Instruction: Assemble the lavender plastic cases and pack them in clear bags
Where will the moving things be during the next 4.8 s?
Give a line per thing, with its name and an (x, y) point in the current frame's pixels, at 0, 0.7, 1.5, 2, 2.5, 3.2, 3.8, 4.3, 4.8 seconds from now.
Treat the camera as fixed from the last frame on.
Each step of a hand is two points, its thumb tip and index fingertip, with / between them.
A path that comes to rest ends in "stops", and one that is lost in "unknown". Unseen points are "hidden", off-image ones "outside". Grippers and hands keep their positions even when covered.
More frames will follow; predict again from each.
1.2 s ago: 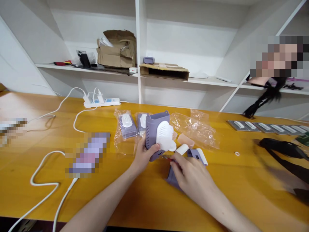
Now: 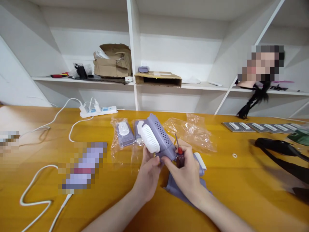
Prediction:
lavender perforated case with white ribbed insert: (157, 137) (142, 132) (160, 145) (150, 137) (148, 133) (164, 140) (177, 149) (191, 140) (200, 137)
red-handled screwdriver: (179, 151) (170, 168) (173, 173) (184, 169) (224, 179) (212, 175) stops
small lavender end cap: (166, 155) (145, 153) (148, 166) (151, 159) (150, 156) (149, 154) (159, 163) (154, 160) hidden
left hand: (158, 153)/(156, 141) (136, 143)/(149, 133) (150, 160)/(159, 149) (145, 145)/(153, 142) (138, 137)/(157, 141) (165, 158)/(158, 142) (170, 173)/(162, 140) (164, 162)/(159, 157) (164, 167)/(156, 162)
right hand: (166, 156)/(173, 151) (167, 170)/(164, 166) (171, 173)/(166, 174) (182, 168)/(178, 167) (217, 165)/(214, 168) (192, 148)/(197, 133) (183, 150)/(185, 132) (197, 136)/(195, 131) (210, 131)/(200, 126)

